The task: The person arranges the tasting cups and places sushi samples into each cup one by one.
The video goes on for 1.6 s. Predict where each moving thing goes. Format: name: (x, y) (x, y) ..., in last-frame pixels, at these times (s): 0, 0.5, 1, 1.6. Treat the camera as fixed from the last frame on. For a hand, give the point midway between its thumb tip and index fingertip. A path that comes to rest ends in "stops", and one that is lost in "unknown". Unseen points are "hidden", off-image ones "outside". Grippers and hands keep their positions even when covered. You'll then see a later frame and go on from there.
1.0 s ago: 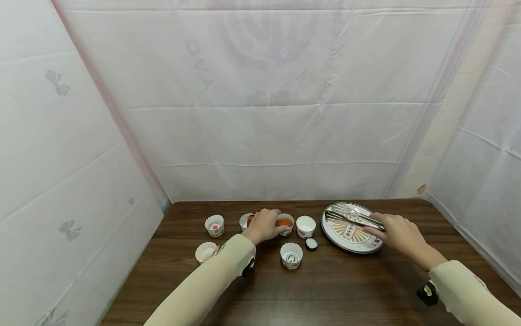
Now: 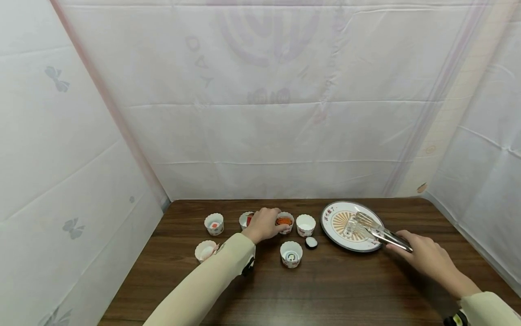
left hand: (279, 222) (279, 222) (279, 218) (276, 206)

